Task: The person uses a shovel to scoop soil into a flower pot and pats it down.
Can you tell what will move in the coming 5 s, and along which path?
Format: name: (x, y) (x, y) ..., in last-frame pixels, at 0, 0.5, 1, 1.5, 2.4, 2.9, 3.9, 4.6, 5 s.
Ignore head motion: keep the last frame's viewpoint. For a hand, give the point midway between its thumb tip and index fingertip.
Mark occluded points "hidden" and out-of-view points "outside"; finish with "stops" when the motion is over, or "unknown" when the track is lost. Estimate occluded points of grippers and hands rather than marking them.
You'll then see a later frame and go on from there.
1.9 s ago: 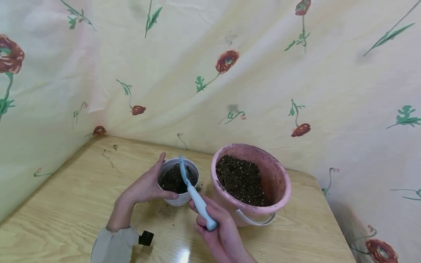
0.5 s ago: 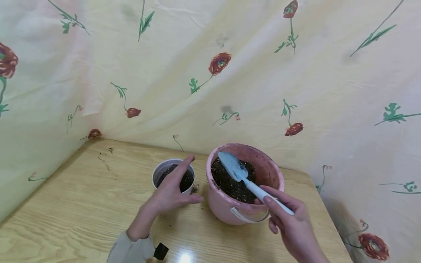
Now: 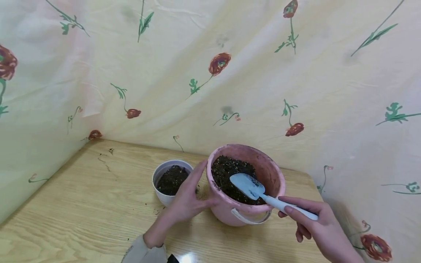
light blue garden shovel: (266, 198) (263, 197) (254, 193) (248, 189) (244, 180) (249, 178) (253, 175) (252, 178) (247, 183)
left hand: (220, 179) (225, 178) stops
right hand: (289, 203) (284, 197) (268, 193) (262, 188) (257, 180) (266, 182) (274, 186) (272, 188) (266, 192)

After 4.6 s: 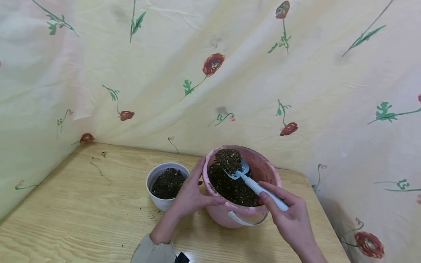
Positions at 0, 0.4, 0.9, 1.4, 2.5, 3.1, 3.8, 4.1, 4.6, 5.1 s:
light blue garden shovel: (247, 179) (242, 184) (235, 185) (215, 185) (181, 188) (179, 188) (175, 184) (175, 183) (179, 175) (182, 168)
left hand: (222, 176) (221, 176) (206, 174) (178, 171) (168, 178) stops
right hand: (266, 188) (261, 192) (253, 192) (232, 192) (192, 194) (188, 191) (188, 188) (190, 186) (197, 181) (202, 173)

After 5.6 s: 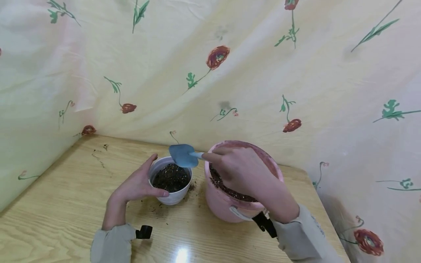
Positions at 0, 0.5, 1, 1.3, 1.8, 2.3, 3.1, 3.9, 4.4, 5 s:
light blue garden shovel: (199, 156) (241, 151) (269, 156) (271, 160) (268, 161) (264, 156) (253, 159) (245, 167) (247, 179) (248, 182)
left hand: (170, 172) (182, 169) (201, 171) (213, 173) (224, 174) stops
right hand: (219, 162) (259, 160) (290, 165) (292, 168) (286, 167) (284, 159) (269, 161) (265, 168) (264, 177) (263, 181)

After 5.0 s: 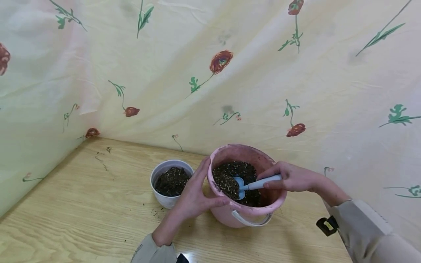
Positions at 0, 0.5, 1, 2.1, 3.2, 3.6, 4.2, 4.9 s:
light blue garden shovel: (251, 186) (250, 187) (252, 186) (254, 190) (262, 182) (263, 182) (248, 178) (213, 175)
left hand: (226, 178) (225, 178) (225, 178) (225, 178) (225, 177) (226, 178) (206, 167) (179, 169)
right hand: (266, 186) (267, 186) (269, 185) (272, 189) (281, 184) (282, 185) (267, 182) (232, 179)

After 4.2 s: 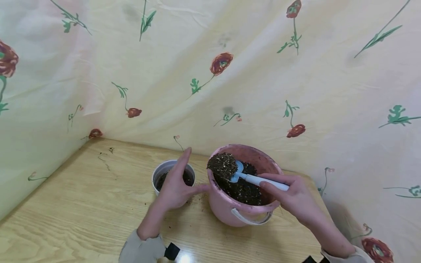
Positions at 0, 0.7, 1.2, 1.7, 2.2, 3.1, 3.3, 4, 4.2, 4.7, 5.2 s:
light blue garden shovel: (247, 178) (213, 175) (203, 174) (201, 174) (198, 174) (199, 168) (200, 166) (216, 157) (231, 153) (254, 157) (262, 165)
left hand: (206, 166) (180, 168) (175, 173) (177, 175) unknown
right hand: (266, 182) (232, 178) (219, 175) (216, 174) (212, 173) (211, 168) (211, 165) (228, 156) (244, 152) (271, 159) (279, 167)

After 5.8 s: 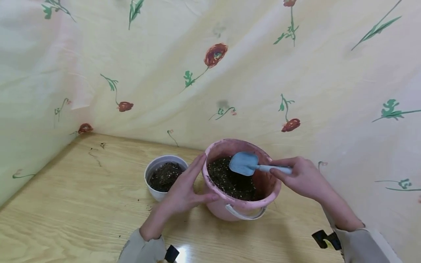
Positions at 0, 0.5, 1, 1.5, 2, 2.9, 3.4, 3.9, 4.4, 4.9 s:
light blue garden shovel: (260, 167) (265, 168) (265, 168) (266, 167) (257, 177) (242, 182) (239, 177) (238, 175) (244, 176) (247, 175)
right hand: (277, 168) (280, 169) (280, 168) (278, 168) (271, 181) (256, 181) (256, 176) (255, 173) (263, 175) (268, 176)

